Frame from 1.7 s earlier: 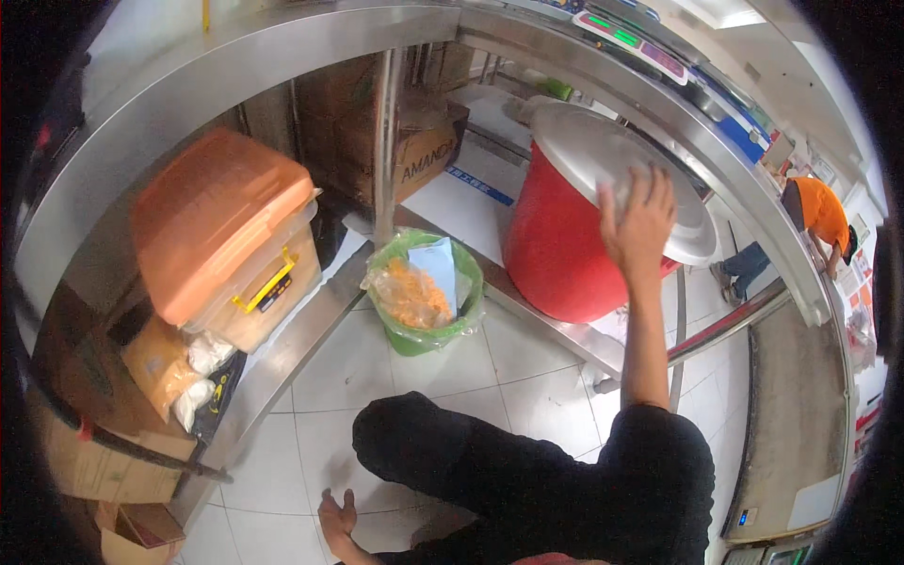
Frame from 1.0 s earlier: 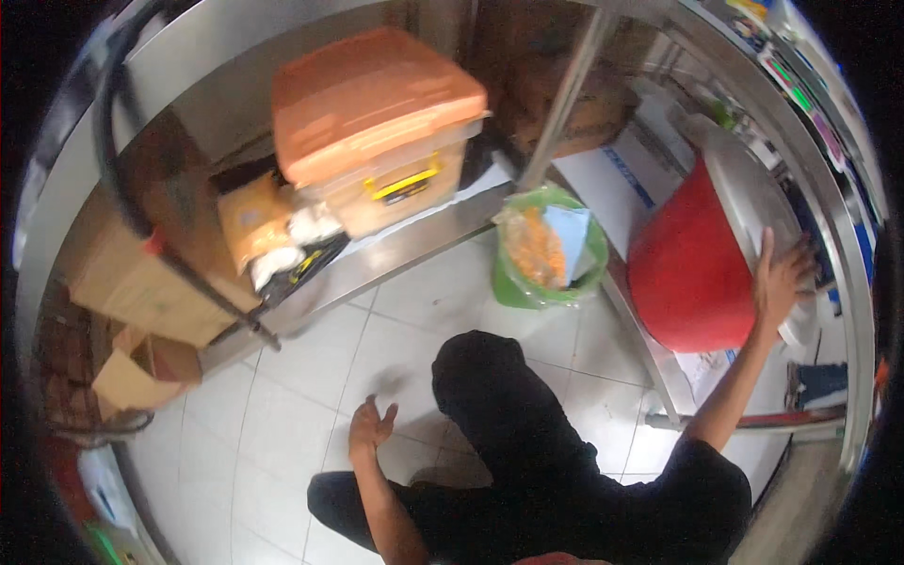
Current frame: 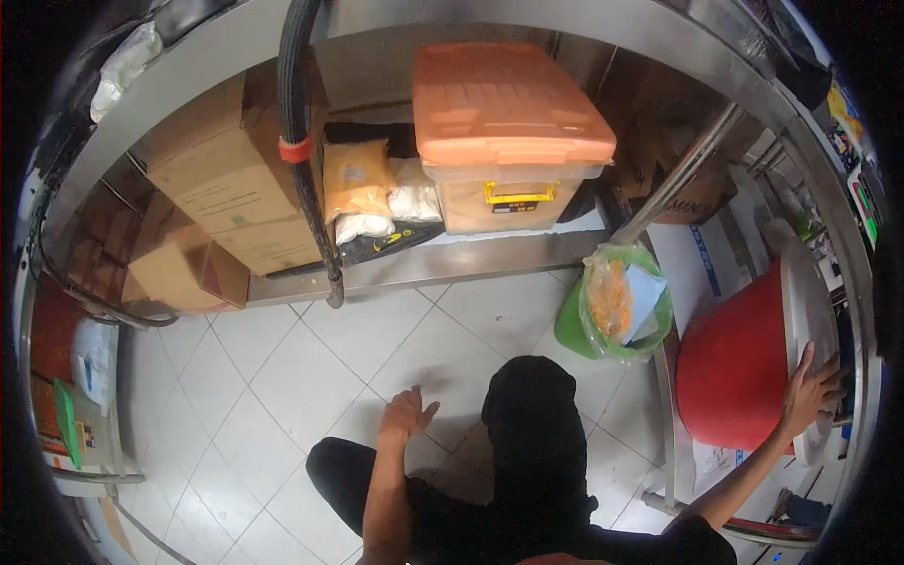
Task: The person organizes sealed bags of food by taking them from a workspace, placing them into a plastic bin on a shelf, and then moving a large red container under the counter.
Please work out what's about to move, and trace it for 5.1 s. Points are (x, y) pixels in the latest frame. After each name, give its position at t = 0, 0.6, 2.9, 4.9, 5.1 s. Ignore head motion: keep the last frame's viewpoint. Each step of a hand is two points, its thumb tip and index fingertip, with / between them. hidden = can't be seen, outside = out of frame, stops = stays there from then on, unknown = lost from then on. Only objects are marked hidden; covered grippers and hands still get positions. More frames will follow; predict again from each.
left hand: (438, 405)/(414, 388) (450, 408)/(428, 390) (459, 398)/(439, 382) (455, 398)/(440, 384) (454, 394)/(435, 378)

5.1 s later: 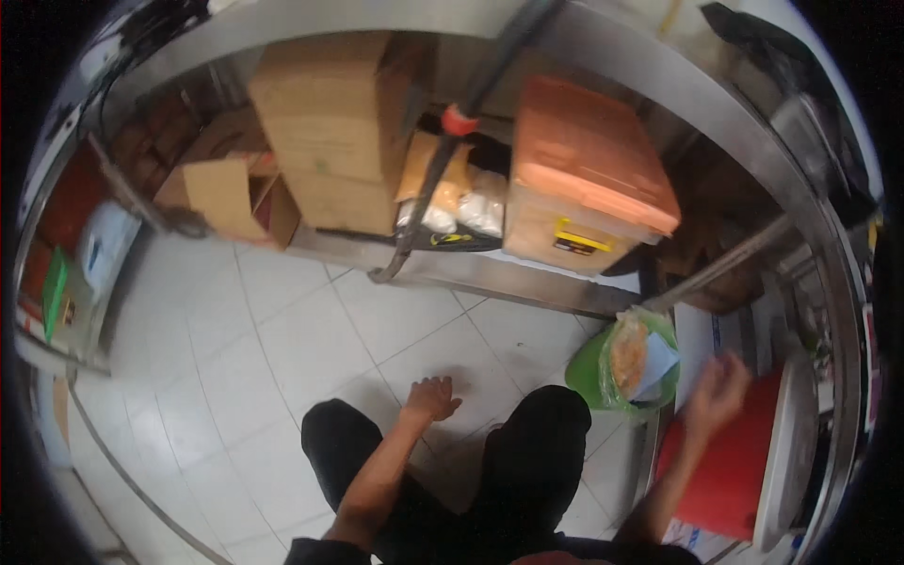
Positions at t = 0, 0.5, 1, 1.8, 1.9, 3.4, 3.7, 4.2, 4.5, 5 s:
left hand: (456, 404)/(442, 384) (424, 398)/(408, 377) (439, 391)/(432, 376) (441, 399)/(427, 381) (439, 399)/(425, 381) (435, 399)/(416, 377) stops
right hand: (710, 364)/(726, 352) (600, 193)/(597, 179) (609, 176)/(603, 156) (591, 211)/(591, 190) (590, 210)/(590, 190) (420, 343)/(413, 337) (420, 341)/(409, 336) (425, 345)/(403, 340) (425, 349)/(402, 343) (431, 351)/(407, 346)

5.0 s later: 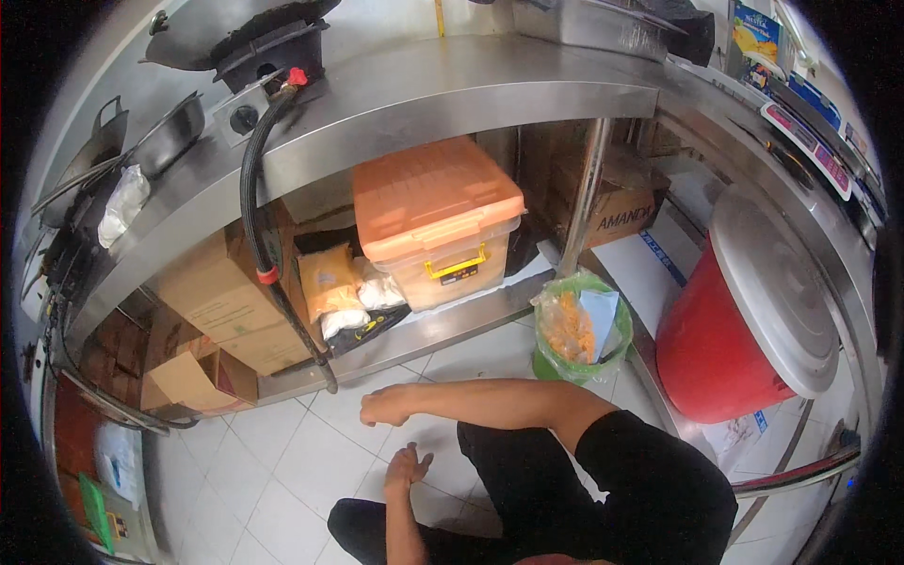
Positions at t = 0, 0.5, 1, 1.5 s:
left hand: (432, 456)/(411, 445) (424, 458)/(403, 444) (450, 465)/(441, 452) (505, 413)/(499, 405)
right hand: (393, 419)/(374, 424) (382, 428)/(372, 414) (397, 428)/(391, 411) (596, 340)/(612, 319)

